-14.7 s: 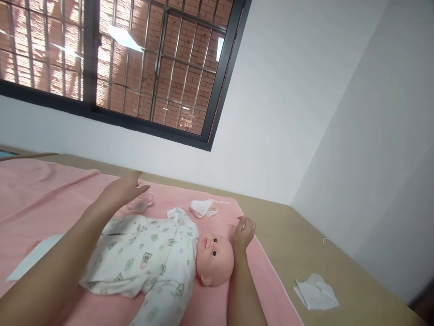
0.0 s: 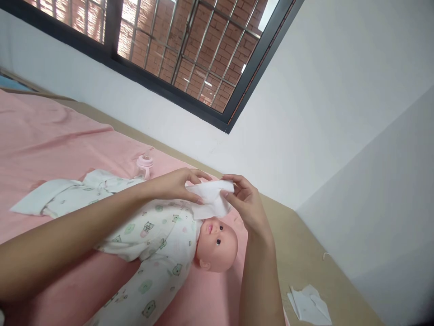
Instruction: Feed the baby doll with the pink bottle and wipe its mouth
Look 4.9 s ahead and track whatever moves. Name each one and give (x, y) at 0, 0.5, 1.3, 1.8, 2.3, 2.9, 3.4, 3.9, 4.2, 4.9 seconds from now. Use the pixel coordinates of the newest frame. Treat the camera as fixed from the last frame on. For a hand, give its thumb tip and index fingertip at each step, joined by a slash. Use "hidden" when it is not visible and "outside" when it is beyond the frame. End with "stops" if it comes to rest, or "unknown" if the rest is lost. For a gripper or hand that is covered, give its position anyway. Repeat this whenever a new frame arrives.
white tissue: (210, 197) (208, 195) (205, 221) (202, 222) (204, 227) (208, 226) (207, 229) (206, 234) (204, 234) (206, 218)
left hand: (205, 203)/(204, 199) (212, 187)/(212, 183) (194, 210)/(204, 222) (195, 213)/(201, 221) (191, 215)/(205, 228) (201, 213)/(209, 223) (204, 214)/(210, 223) (204, 220)/(210, 230) (201, 221)/(207, 232) (193, 209)/(205, 221)
right hand: (222, 190)/(223, 178) (219, 187)/(226, 168) (219, 204)/(221, 201) stops

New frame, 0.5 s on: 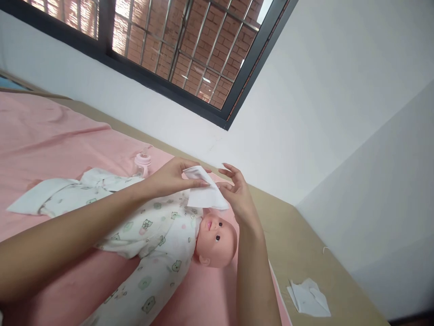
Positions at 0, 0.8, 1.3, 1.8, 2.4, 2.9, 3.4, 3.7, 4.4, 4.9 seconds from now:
white tissue: (205, 191) (203, 217) (201, 219) (203, 223) (206, 222) (205, 225) (204, 230) (203, 230) (205, 214) (204, 214)
left hand: (210, 184)/(210, 180) (194, 207)/(203, 219) (194, 210)/(201, 218) (191, 212)/(204, 225) (200, 209)/(208, 219) (203, 211)/(209, 220) (203, 216)/(209, 227) (200, 218)/(206, 229) (192, 206)/(204, 218) (191, 207)/(204, 218)
right hand: (217, 184)/(225, 164) (219, 201)/(221, 198) stops

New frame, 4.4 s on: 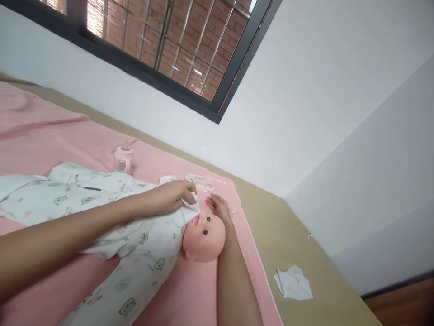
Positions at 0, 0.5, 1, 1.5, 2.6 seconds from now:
white tissue: (189, 208) (188, 208) (187, 210) (188, 218) (192, 212)
left hand: (178, 201)/(191, 212) (177, 201)/(191, 212) (178, 203)/(193, 215) (176, 210)/(193, 226) (182, 204)/(188, 217)

